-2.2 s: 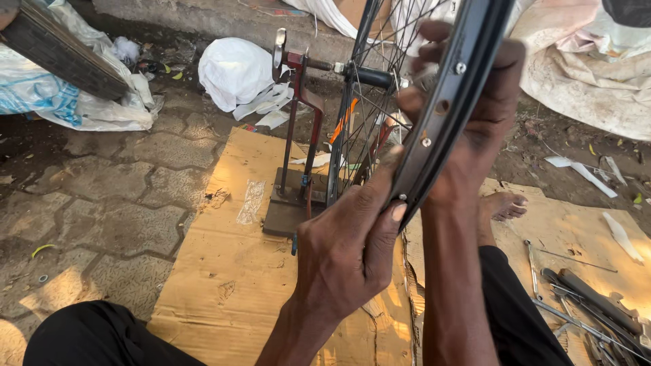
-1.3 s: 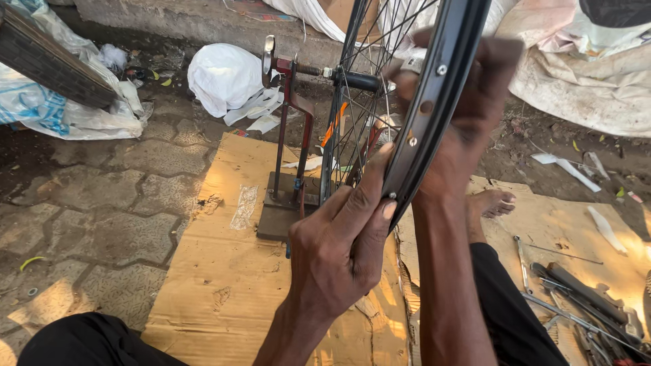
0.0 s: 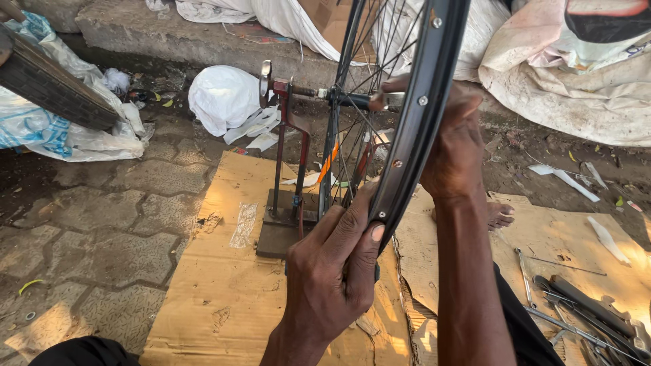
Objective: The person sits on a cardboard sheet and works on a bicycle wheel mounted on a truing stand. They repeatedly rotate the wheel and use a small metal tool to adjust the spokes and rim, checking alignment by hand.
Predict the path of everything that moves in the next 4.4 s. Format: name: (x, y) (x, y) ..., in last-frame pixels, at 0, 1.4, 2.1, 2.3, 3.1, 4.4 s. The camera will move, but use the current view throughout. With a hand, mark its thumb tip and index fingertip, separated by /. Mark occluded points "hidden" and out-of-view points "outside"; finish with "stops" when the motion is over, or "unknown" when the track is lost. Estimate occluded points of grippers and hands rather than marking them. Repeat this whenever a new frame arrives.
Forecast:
round metal spoke wrench: (395, 102) (394, 71) (392, 102) (391, 112) (393, 112) (402, 81)
left hand: (374, 227)/(368, 182) (378, 213)/(373, 168) (372, 224)/(365, 175) (370, 224)/(366, 177) (370, 220)/(364, 170) (368, 219)/(361, 171)
right hand: (433, 85)/(413, 84) (428, 83)/(412, 73) (421, 114)/(410, 84) (391, 122)/(415, 90) (392, 115)/(423, 112) (406, 103)/(436, 116)

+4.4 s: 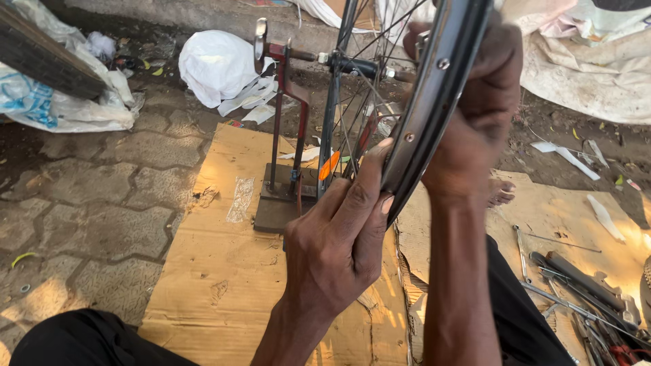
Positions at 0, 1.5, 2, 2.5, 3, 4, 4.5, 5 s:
black bicycle wheel: (399, 97) (392, 152) (399, 146) (396, 131) (383, 122) (386, 144) (387, 169) (403, 159)
round metal spoke wrench: (422, 46) (390, 272) (389, 274) (386, 276) (369, 279) stops
red metal truing stand: (296, 181) (296, 181) (296, 181) (296, 181) (296, 181) (323, 181) (300, 190) (322, 176)
left hand: (377, 199)/(372, 147) (331, 217)/(328, 201) (392, 219)/(354, 208) (372, 216)/(341, 221) (267, 28)/(236, 31) (274, 63)/(275, 74) (308, 115)/(306, 124) (282, 62)/(281, 71)
right hand: (422, 72)/(455, 88) (365, 281)/(383, 281) (365, 282)/(377, 281) (376, 278)/(379, 275) (457, 167)/(444, 176) (444, 71)/(435, 80) (435, 91)/(427, 99) (434, 79)/(430, 86)

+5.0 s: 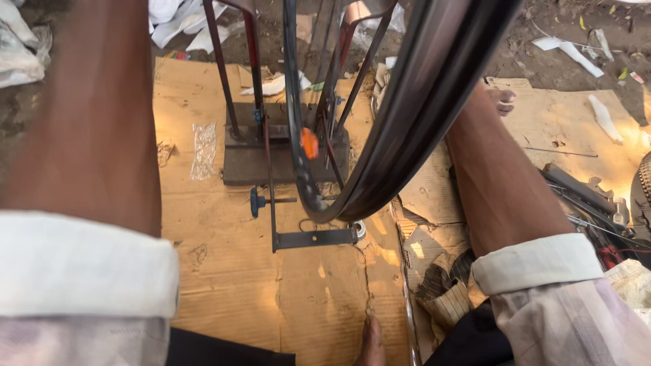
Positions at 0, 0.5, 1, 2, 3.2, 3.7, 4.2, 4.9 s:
black bicycle wheel: (381, 97) (356, 95) (328, 93) (310, 63) (294, 89) (293, 90) (291, 90) (276, 90)
round metal spoke wrench: (358, 230) (358, 230) (358, 230) (355, 232) (377, 240) (370, 246) stops
red metal truing stand: (280, 137) (287, 138) (292, 138) (360, 151) stops
left hand: outside outside outside (364, 191)/(342, 157) (334, 223)/(315, 210) (336, 226)/(318, 212) (334, 229)/(315, 210) (320, 235)/(305, 218)
right hand: outside outside outside (349, 238)/(353, 223) (372, 244)/(369, 237) (371, 244)/(363, 249) stops

